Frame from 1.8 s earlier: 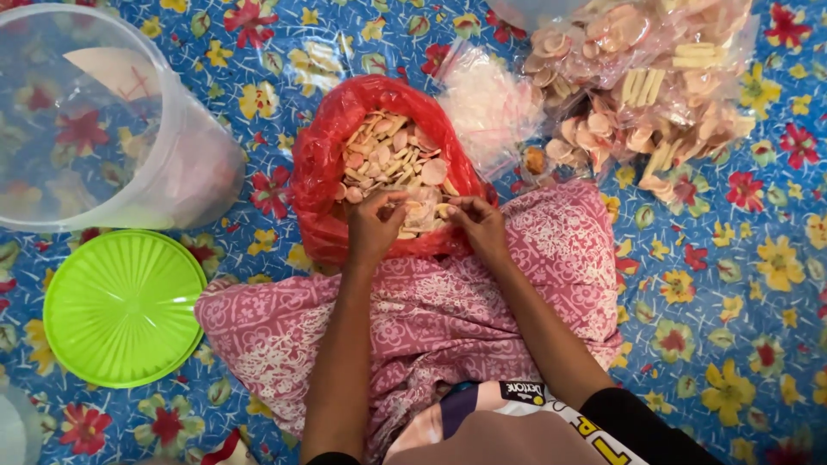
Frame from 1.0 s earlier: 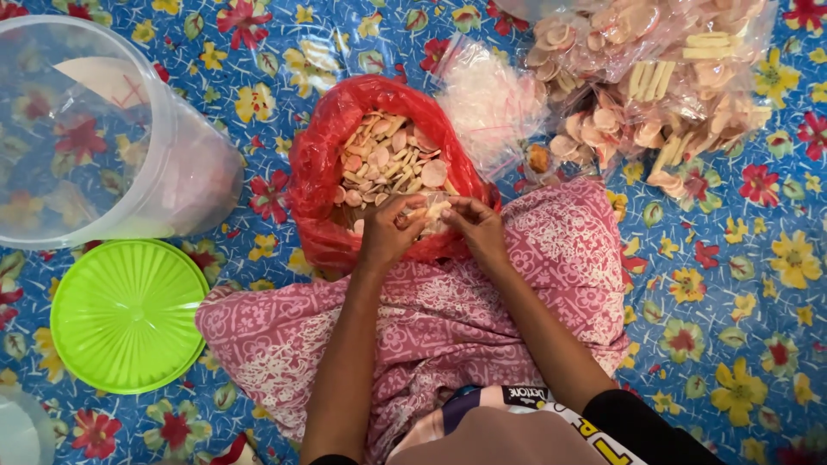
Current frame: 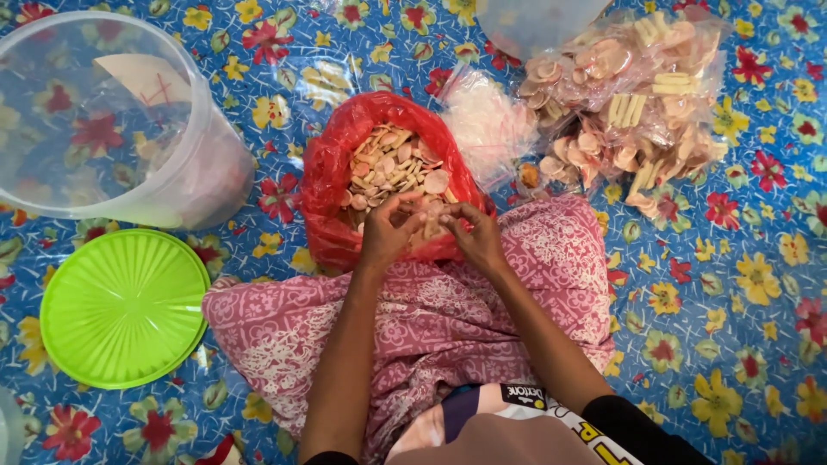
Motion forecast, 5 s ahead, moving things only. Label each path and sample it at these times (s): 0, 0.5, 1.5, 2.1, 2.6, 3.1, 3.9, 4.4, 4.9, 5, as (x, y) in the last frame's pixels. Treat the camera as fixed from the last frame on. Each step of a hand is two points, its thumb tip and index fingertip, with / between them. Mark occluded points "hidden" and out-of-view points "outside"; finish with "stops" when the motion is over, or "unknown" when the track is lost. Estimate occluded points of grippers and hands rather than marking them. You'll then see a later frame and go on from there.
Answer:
small clear zip bag: (430, 217) (424, 207) (418, 197) (430, 210) (428, 217) (431, 219) (429, 220) (426, 223) (430, 232) (429, 233)
pale yellow stick cracker: hidden hidden hidden (454, 206) (450, 208) (441, 210) (440, 206) (437, 208) (436, 217) (436, 219)
left hand: (423, 218)/(419, 194) (413, 211)/(405, 181) (408, 196)/(398, 170) (427, 212)/(418, 185) (434, 231)/(430, 198) (437, 224)/(427, 202) (429, 214)/(430, 201) (425, 213)/(425, 206) (432, 227)/(432, 207) (432, 230)/(431, 211)
right hand: (443, 222)/(441, 215) (446, 200)/(444, 193) (437, 227)/(439, 216) (460, 210)/(467, 198) (457, 210)/(464, 200) (446, 215)/(453, 204) (442, 213)/(448, 198) (431, 226)/(440, 198) (443, 216)/(448, 206) (443, 216)/(449, 208)

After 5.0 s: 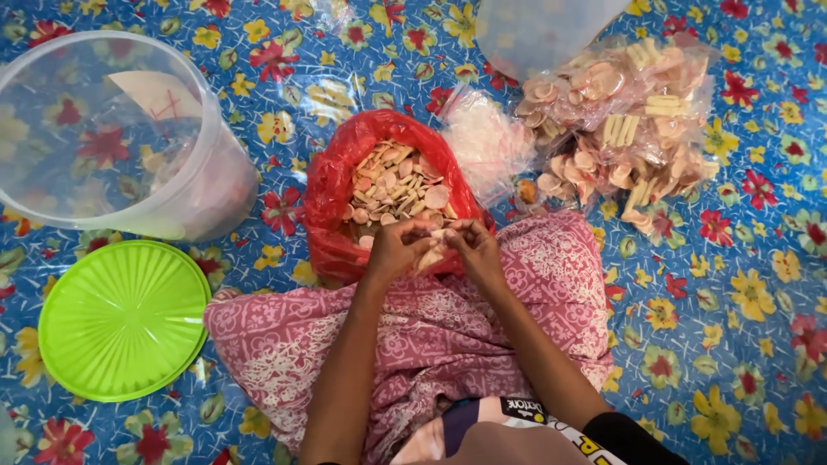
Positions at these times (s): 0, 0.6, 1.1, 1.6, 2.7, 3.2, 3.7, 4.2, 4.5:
left hand: (435, 246)/(433, 227) (427, 238)/(428, 226) (430, 235)/(428, 227) (422, 237)/(424, 232) (429, 236)/(428, 229) (428, 240)/(427, 230) (427, 232)/(428, 225) (432, 230)/(432, 223) (437, 230)/(435, 225)
right hand: (446, 233)/(451, 224) (440, 235)/(444, 230) (439, 236)/(443, 232) (438, 236)/(439, 230) (433, 245)/(430, 245) (435, 249)/(439, 233) (438, 242)/(439, 232) (437, 235)/(444, 216) (439, 238)/(440, 234)

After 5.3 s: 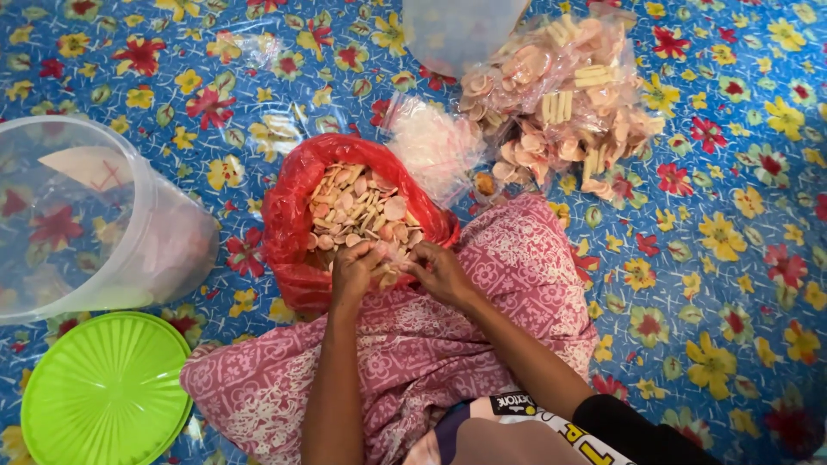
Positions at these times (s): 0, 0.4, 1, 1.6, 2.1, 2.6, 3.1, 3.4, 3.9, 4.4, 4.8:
small clear zip bag: (390, 265) (408, 265) (668, 116) hidden hidden hidden hidden hidden hidden hidden hidden
small clear zip bag: hidden hidden hidden hidden hidden hidden (450, 169) (430, 210) (398, 257) (405, 247) (407, 247)
left hand: (382, 250)/(383, 255) (390, 243)/(399, 258) (372, 237)/(376, 233) (369, 234)/(372, 229) (370, 234)/(374, 229) (371, 233)/(375, 228) (374, 235)/(377, 228) (398, 247)/(370, 211) (400, 264)/(397, 248) (361, 246)/(357, 239) (362, 247)/(346, 231)
right hand: (403, 269)/(411, 271) (424, 270)/(427, 272) (675, 136)/(684, 135) (505, 175)/(503, 163) (463, 195)/(448, 184) (436, 165)/(436, 142) (460, 162)/(471, 162) (446, 202)/(457, 183) (404, 248)/(403, 218) (423, 252)/(422, 244) (416, 247)/(415, 244)

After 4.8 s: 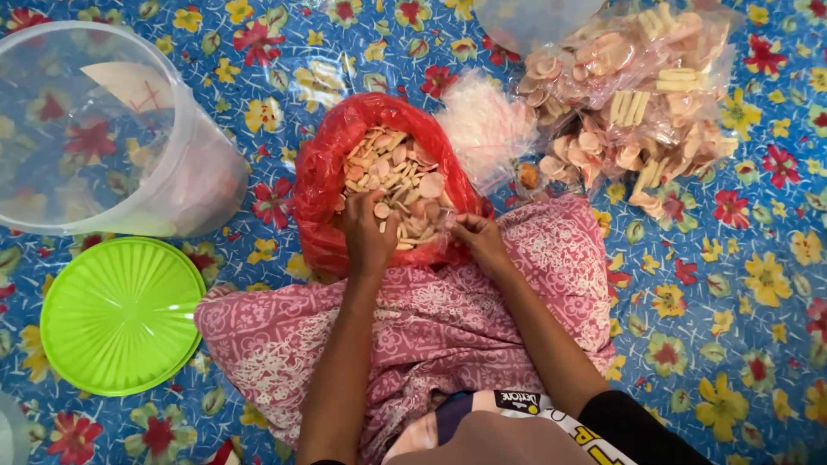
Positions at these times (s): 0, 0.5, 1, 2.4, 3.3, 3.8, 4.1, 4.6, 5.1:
small clear zip bag: (441, 225) (438, 219) (438, 213) (433, 231) (376, 179) (369, 177) (375, 176) (389, 198) (386, 200)
large round pink cracker: (432, 185) (432, 185) (432, 185) (432, 185) (432, 185) (432, 185) (437, 193) (445, 206) (443, 213)
left hand: (396, 216)/(383, 196) (433, 238)/(431, 232) (429, 223)/(427, 220) (425, 246)/(423, 219) (371, 194)/(360, 181) (367, 191)/(355, 179) (369, 192)/(359, 180) (378, 204)/(369, 188) (373, 209)/(365, 193)
right hand: (450, 226)/(449, 223) (438, 227)/(440, 226) (448, 218)/(460, 215) (451, 252)/(438, 236) (407, 157)/(390, 148) (418, 159)/(403, 145) (412, 161)/(405, 152) (457, 198)/(459, 190) (410, 226)/(408, 201)

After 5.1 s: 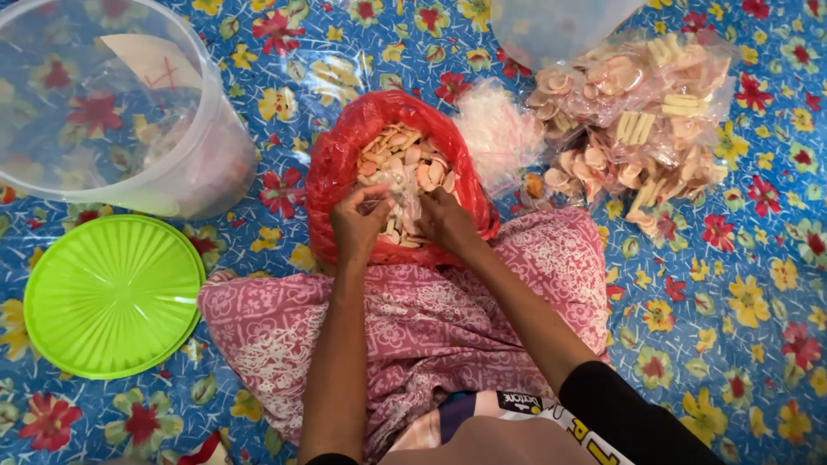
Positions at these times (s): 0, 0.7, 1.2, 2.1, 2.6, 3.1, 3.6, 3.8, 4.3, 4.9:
small clear zip bag: (404, 196) (426, 213) (434, 214) (437, 220) (433, 208) (430, 200) (436, 196) (434, 192) (420, 193) (405, 187)
round pale pink cracker: hidden (450, 213) (451, 215) (441, 220) (433, 212) (428, 205) (435, 201) (433, 197) (416, 199) (401, 191)
left hand: (391, 204)/(383, 188) (416, 215)/(414, 197) (421, 220)/(422, 200) (432, 232)/(431, 208) (427, 222)/(428, 193) (415, 209)/(416, 184) (422, 211)/(415, 177) (429, 207)/(420, 175) (408, 207)/(404, 185) (404, 207)/(395, 183)
right hand: (420, 226)/(420, 201) (461, 214)/(465, 208) (461, 217)/(463, 211) (451, 220)/(450, 211) (447, 203)/(452, 200) (443, 195)/(453, 188) (450, 195)/(466, 181) (454, 196)/(468, 180) (430, 202)/(447, 178) (428, 186)/(432, 155)

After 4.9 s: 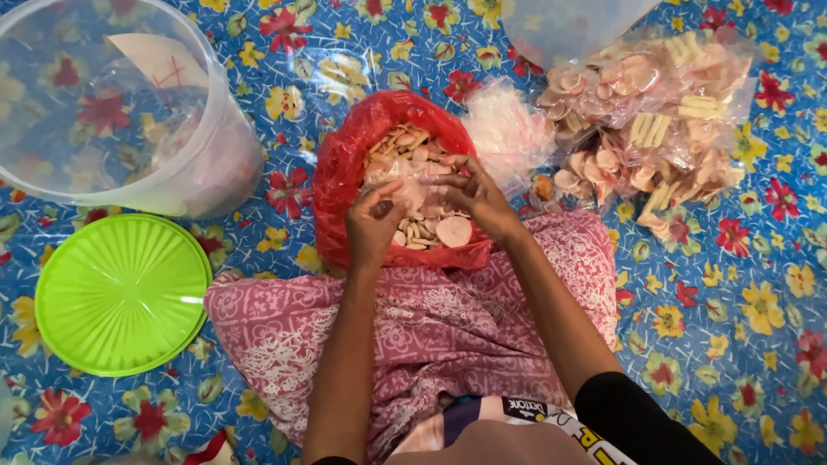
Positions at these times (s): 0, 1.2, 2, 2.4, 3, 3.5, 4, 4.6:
small clear zip bag: (413, 192) (402, 179) (428, 199) (433, 200) (448, 198) (449, 195) (449, 207) (428, 229)
round orange-pink cracker: hidden (452, 185) (451, 210) (439, 205) (450, 199) (448, 197) (452, 208) hidden
left hand: (412, 212)/(404, 188) (407, 198)/(396, 176) (423, 218)/(418, 193) (430, 217)/(413, 171) (426, 205)/(430, 180) (421, 205)/(421, 195) (425, 233)/(421, 224) (430, 228)/(429, 216)
right hand: (437, 192)/(442, 161) (460, 197)/(465, 192) (460, 223)/(467, 206) (452, 215)/(461, 199) (464, 201)/(472, 199) (471, 193)/(475, 191) (480, 197)/(480, 193) (445, 224)/(442, 221)

